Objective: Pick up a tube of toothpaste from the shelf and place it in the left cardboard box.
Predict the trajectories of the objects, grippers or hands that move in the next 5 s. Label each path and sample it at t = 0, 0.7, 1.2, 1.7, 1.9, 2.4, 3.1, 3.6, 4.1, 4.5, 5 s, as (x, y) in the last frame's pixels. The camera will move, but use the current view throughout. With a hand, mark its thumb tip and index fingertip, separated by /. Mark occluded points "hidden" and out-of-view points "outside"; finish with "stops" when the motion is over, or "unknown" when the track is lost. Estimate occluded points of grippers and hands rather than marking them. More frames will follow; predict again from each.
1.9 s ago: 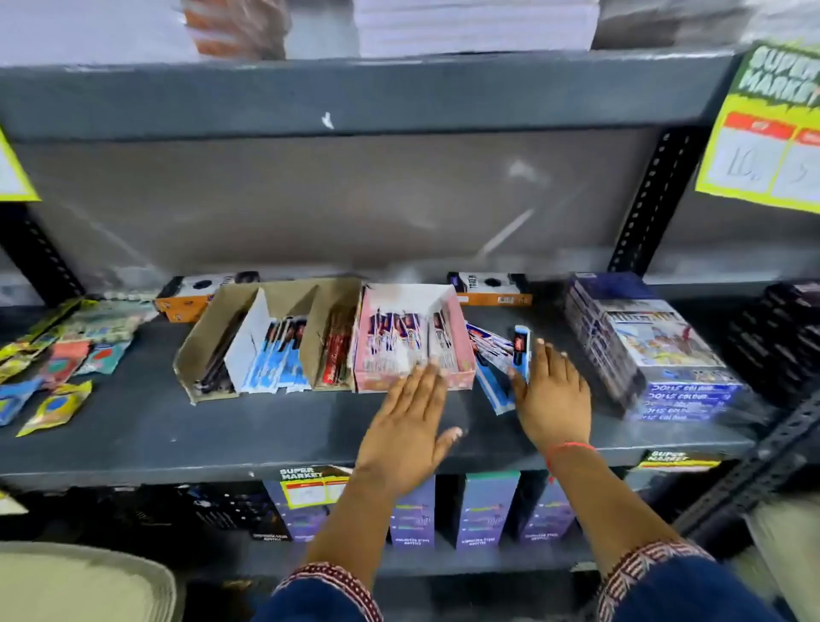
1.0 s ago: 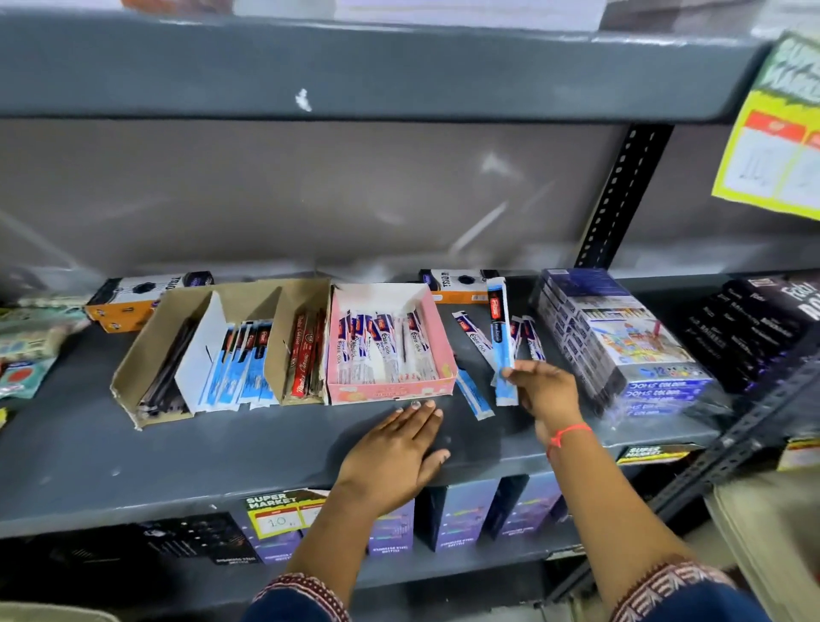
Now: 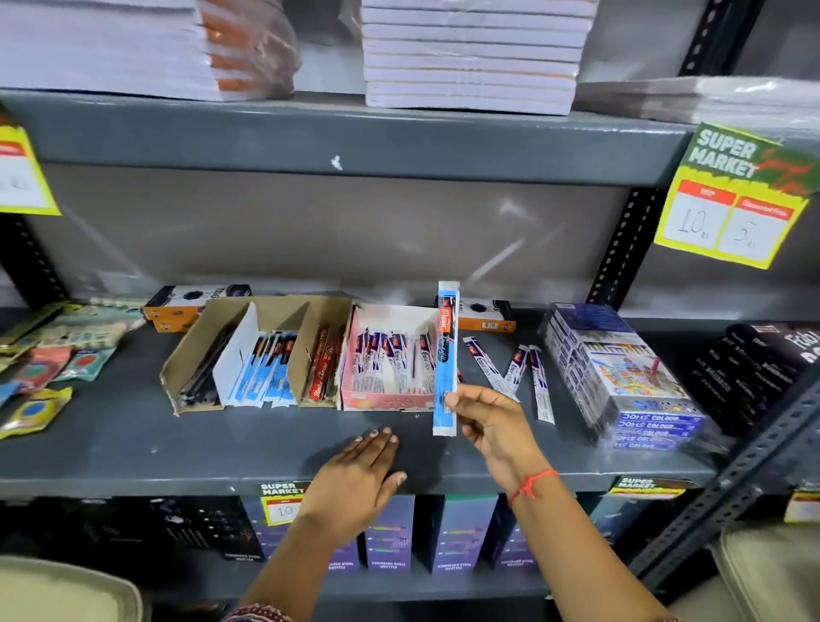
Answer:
slim blue toothpaste packet: (446, 359) (266, 343) (252, 365) (255, 363) (258, 365) (282, 369) stops
slim blue toothpaste packet: (472, 411) (472, 411) (472, 411) (472, 411) (472, 411) (472, 411) (474, 398) (478, 397) (479, 398) (426, 409) (356, 406)
left hand: (397, 454)/(382, 470) (247, 431)/(225, 445) (245, 444)/(230, 438) (247, 443)/(232, 436) (249, 444)/(236, 437) (252, 447)/(233, 438) (366, 440)/(318, 413) (385, 442)/(338, 412) (385, 443)/(338, 411) (385, 443)/(337, 411) (350, 448)/(310, 409)
right hand: (443, 399)/(446, 391) (277, 370)/(275, 356) (260, 337)/(263, 339) (260, 348)/(264, 353) (261, 358)/(268, 360) (337, 329)/(327, 330) (483, 408)/(486, 406) (481, 411)/(486, 414) (472, 432)/(484, 425) (421, 448)/(431, 446) (355, 447)/(360, 442)

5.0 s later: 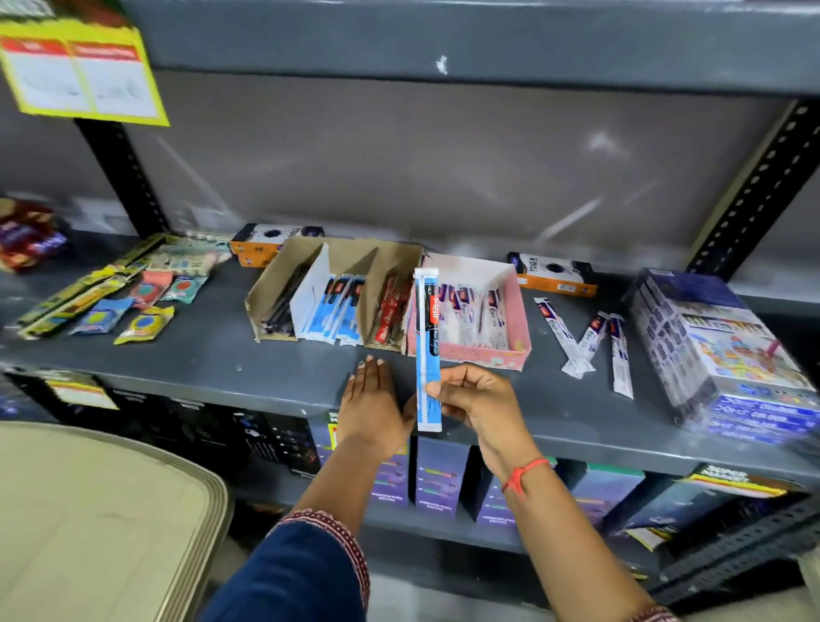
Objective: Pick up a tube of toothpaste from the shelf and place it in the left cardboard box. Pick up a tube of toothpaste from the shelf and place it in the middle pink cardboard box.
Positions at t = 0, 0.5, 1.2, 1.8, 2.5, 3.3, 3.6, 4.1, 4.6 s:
slim blue toothpaste packet: (428, 350) (333, 315) (326, 303) (327, 299) (342, 305) hidden hidden hidden hidden
slim white and purple toothpaste packet: (562, 333) (562, 333) (562, 333) (562, 333) (562, 333) (562, 333) (555, 321) (563, 318) (532, 309)
left hand: (414, 392)/(378, 351) (319, 367)/(283, 338) (317, 378)/(290, 373) (317, 377)/(293, 369) (420, 402)/(384, 390) (464, 397)/(432, 394) (464, 397)/(432, 391) (470, 385)/(432, 362) (469, 388)/(429, 352)
right hand: (423, 390)/(430, 386) (335, 339)/(339, 323) (339, 302)/(343, 302) (340, 301)/(340, 296) (474, 335)/(467, 314) (588, 347)/(582, 346) (571, 337)/(580, 331) (570, 333)/(573, 334) (517, 334)/(524, 326)

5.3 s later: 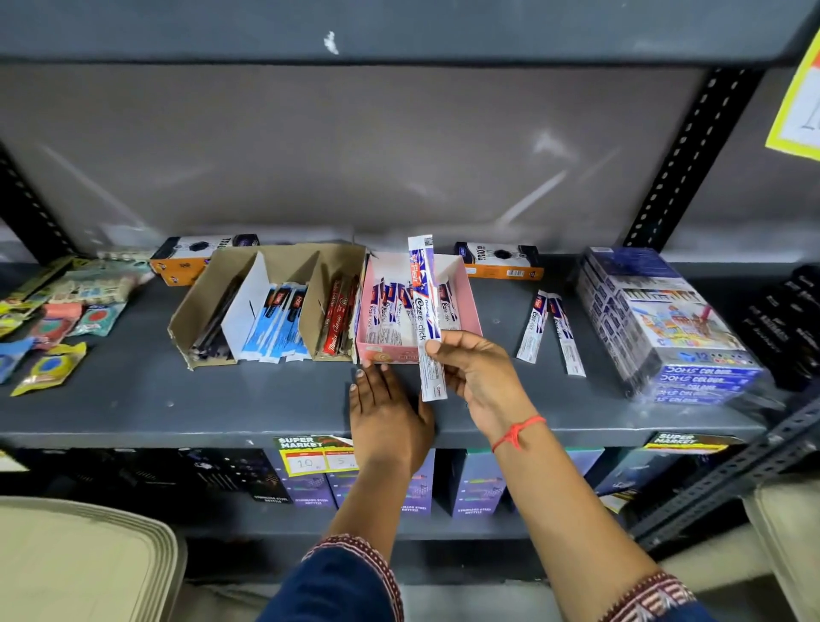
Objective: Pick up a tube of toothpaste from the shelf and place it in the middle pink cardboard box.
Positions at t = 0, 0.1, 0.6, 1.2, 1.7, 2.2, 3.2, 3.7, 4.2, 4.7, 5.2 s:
slim white and purple toothpaste packet: (427, 318) (424, 317) (406, 302) (417, 314) hidden hidden hidden hidden hidden hidden hidden
slim white and purple toothpaste packet: (533, 326) (533, 326) (533, 326) (526, 322) (520, 319) (501, 295) (434, 274) (418, 314) (426, 311) hidden hidden
slim white and purple toothpaste packet: (566, 335) (566, 335) (566, 335) (566, 335) (566, 335) (566, 335) (566, 335) (566, 335) (533, 315) (540, 321) (473, 295)
left hand: (418, 388)/(376, 353) (418, 385)/(376, 351) (423, 401)/(385, 390) (420, 400)/(383, 383) (416, 389)/(376, 356) (415, 388)/(377, 355) (418, 390)/(376, 360) (421, 406)/(389, 390) (420, 402)/(386, 387) (419, 394)/(380, 370) (418, 385)/(378, 355)
right hand: (422, 351)/(426, 343) (419, 349)/(423, 341) (420, 302)/(416, 294) (512, 274)/(510, 273) (520, 344)/(533, 333) (495, 345)/(503, 338) (437, 319)/(442, 311) (421, 324)/(419, 325) (544, 326)/(547, 321) (560, 342)/(554, 349) (476, 330)/(473, 325)

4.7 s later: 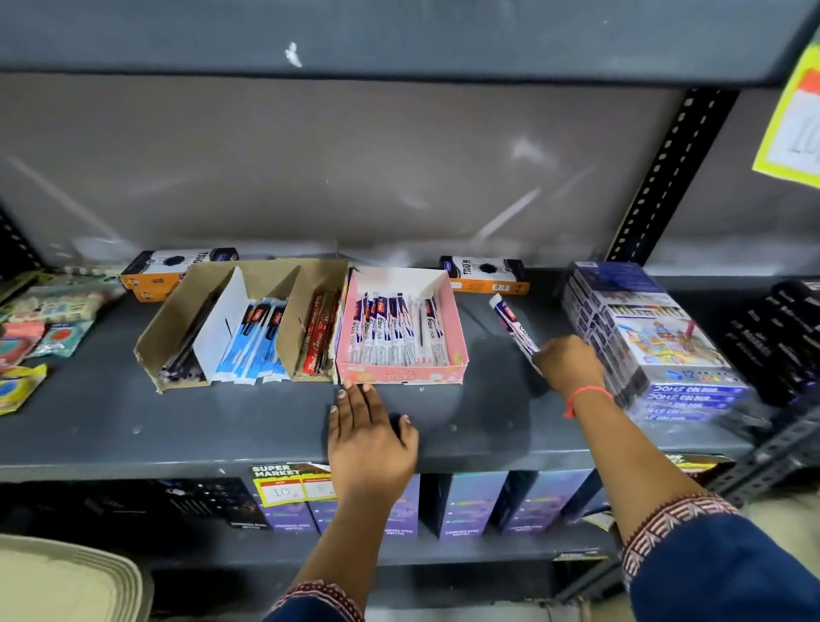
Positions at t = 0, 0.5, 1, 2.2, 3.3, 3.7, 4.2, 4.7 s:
slim white and purple toothpaste packet: (524, 339) (455, 316) (415, 323) (418, 320) (415, 319) (413, 314) stops
left hand: (401, 416)/(361, 391) (400, 407)/(359, 375) (401, 413)/(359, 379) (402, 430)/(370, 411) stops
right hand: (545, 359)/(539, 367) (458, 350)/(455, 346) (423, 358)/(419, 355) (430, 331)/(432, 327) (434, 337)/(429, 333) (420, 340)/(414, 337) (417, 346)/(410, 343) (409, 337)/(412, 340)

